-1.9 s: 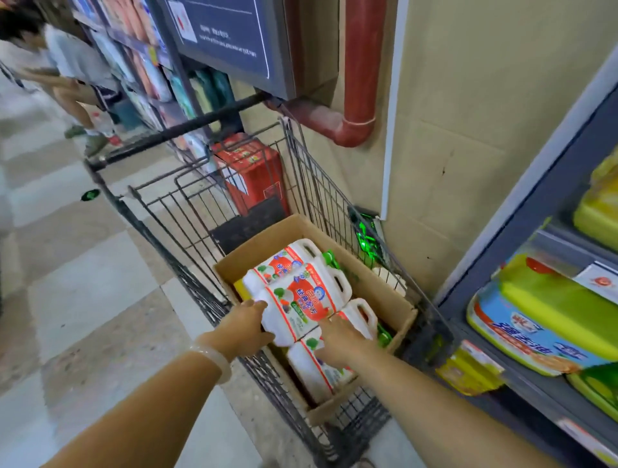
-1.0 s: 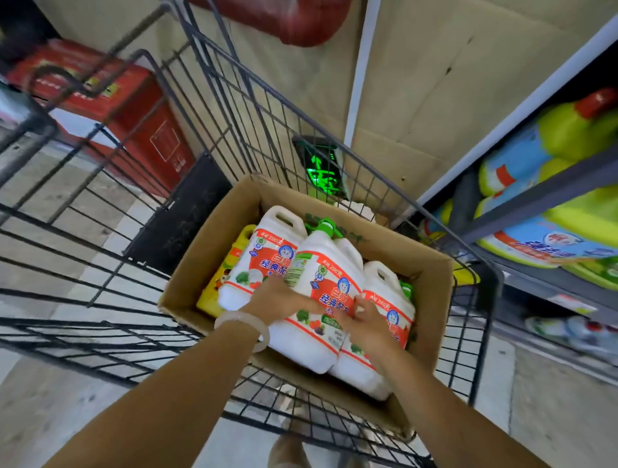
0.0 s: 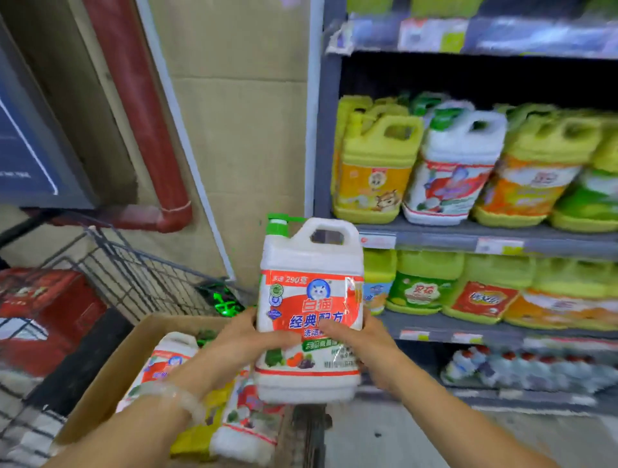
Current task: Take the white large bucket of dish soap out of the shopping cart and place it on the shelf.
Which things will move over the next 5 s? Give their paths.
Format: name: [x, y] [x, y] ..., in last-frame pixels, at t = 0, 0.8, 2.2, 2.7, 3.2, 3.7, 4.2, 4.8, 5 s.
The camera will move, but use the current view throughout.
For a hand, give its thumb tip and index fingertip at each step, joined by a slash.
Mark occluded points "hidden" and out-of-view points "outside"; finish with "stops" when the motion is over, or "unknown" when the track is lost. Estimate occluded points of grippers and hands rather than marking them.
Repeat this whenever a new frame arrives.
large white dish soap jug with green pump: [311, 309] outside outside outside outside outside stops
left hand: [307, 346]/[299, 321] outside outside outside outside outside [324, 96]/[300, 42] [156, 422]/[136, 398] [188, 418]/[166, 398]
right hand: [317, 330]/[326, 308] outside outside outside outside outside [335, 113]/[320, 76] [230, 387]/[231, 355] [237, 391]/[242, 365]

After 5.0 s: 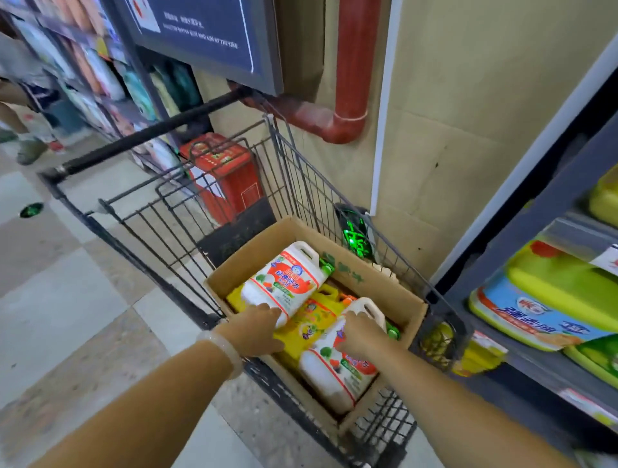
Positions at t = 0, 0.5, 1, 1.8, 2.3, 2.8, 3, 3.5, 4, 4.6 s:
large white dish soap jug with green pump: [345, 355] [346, 346] [352, 353] [352, 352] [364, 302] outside hidden hidden hidden hidden
left hand: [286, 339]/[276, 308] [351, 344]/[326, 339] [353, 362]/[330, 330] [350, 355]/[346, 347] [350, 311]/[356, 299] outside unknown
right hand: [334, 341]/[348, 317] [344, 347]/[377, 342] [357, 350]/[384, 339] [352, 346]/[383, 360] [362, 313]/[385, 306] outside unknown

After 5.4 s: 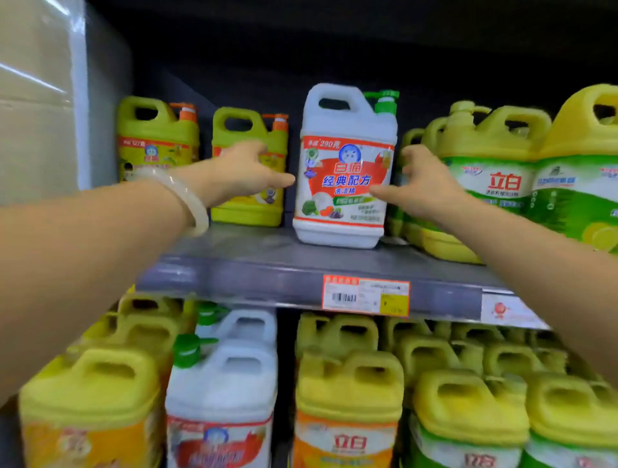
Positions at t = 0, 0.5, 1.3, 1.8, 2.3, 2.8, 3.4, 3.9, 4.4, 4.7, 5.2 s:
large white dish soap jug with green pump: outside outside outside outside outside outside hidden [310, 126] [347, 168] [350, 169] [353, 170]
left hand: [296, 179]/[265, 150] outside unknown
right hand: [364, 190]/[392, 157] outside unknown

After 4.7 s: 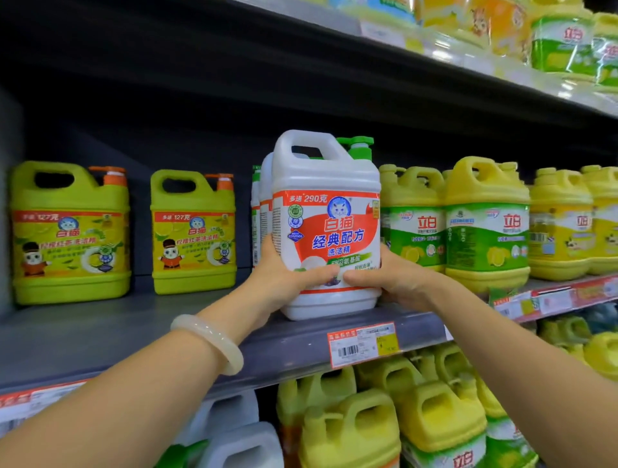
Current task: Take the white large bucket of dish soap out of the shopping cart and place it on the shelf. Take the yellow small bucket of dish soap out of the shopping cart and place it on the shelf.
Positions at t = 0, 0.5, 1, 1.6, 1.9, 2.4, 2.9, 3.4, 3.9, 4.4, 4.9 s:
left hand: [342, 273]/[294, 234] [345, 277]/[298, 238] [324, 298]/[263, 229] outside unknown
right hand: [339, 282]/[329, 248] [340, 286]/[338, 249] [339, 281]/[365, 233] outside unknown

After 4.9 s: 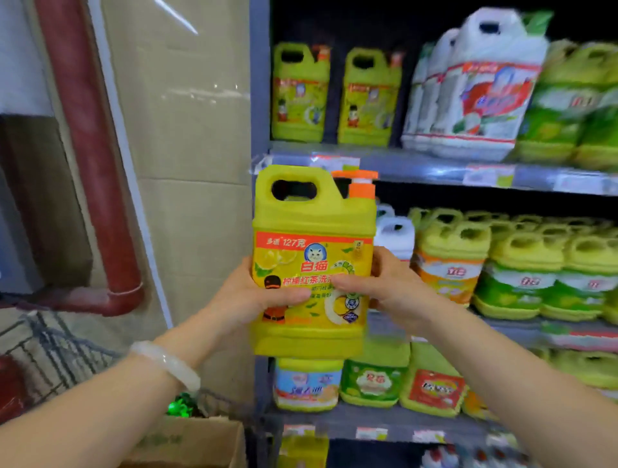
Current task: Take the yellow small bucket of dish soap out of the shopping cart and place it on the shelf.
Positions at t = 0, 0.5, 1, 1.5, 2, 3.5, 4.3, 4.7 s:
small yellow dish soap jug with orange pump: [313, 262] [389, 63] [373, 92] [375, 100] [376, 100] [378, 95] hidden hidden
left hand: [310, 300]/[293, 258] [395, 88]/[373, 71] [384, 100]/[360, 93] [379, 108]/[342, 98] [374, 120]/[350, 103] [369, 118]/[343, 94] [126, 405]/[123, 360] outside
right hand: [329, 284]/[336, 257] [408, 75]/[411, 68] [385, 95]/[388, 90] [372, 116]/[393, 102] [376, 117]/[399, 107] [386, 114]/[406, 97] [207, 389]/[205, 364] outside

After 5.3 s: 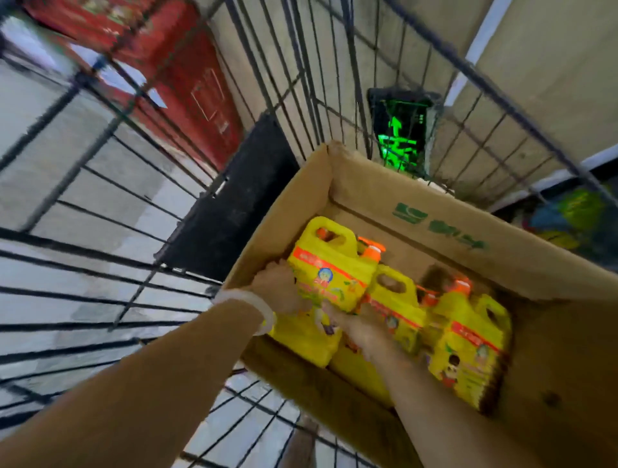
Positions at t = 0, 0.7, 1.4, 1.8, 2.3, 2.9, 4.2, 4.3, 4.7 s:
small yellow dish soap jug with orange pump: [321, 290] [376, 302] hidden hidden hidden hidden hidden hidden hidden
left hand: [304, 297]/[284, 267] [380, 334]/[341, 285] unknown
right hand: [326, 310]/[338, 297] [387, 327]/[399, 311] unknown

